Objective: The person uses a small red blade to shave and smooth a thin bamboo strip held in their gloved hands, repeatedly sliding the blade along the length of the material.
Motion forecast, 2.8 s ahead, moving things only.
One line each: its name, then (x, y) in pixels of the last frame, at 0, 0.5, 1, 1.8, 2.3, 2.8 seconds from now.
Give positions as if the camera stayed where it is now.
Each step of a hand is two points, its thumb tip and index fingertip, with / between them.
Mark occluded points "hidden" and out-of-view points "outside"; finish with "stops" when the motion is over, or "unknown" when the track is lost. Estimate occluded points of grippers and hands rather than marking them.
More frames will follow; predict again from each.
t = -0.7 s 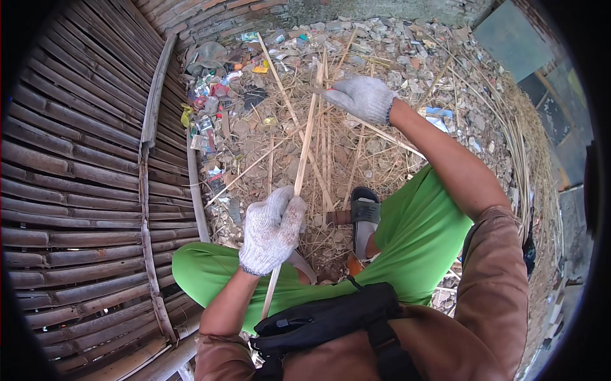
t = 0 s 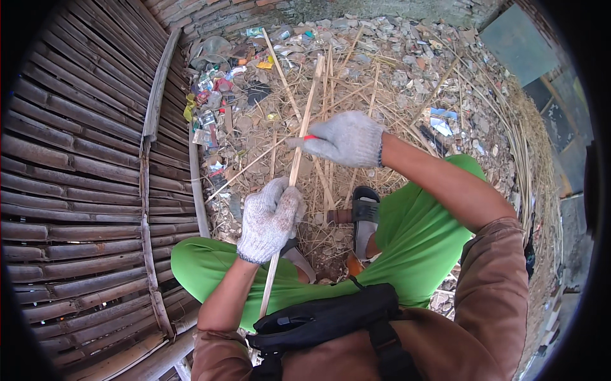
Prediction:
thin bamboo strip: (293, 177) (292, 180) (286, 178) (279, 173) (306, 170) (307, 174)
small red utility knife: (309, 138) (312, 114) (305, 129) (297, 142) (324, 109) (354, 74)
left hand: (296, 191)/(300, 197) (292, 189)/(298, 195) (288, 189)/(293, 192) (284, 184)/(288, 191) (301, 198)/(305, 202) (307, 194)/(312, 195)
right hand: (306, 146)/(322, 139) (309, 123)/(326, 119) (299, 139)/(319, 133) (296, 155)/(310, 147) (355, 37)/(357, 57) (331, 48)/(336, 69)

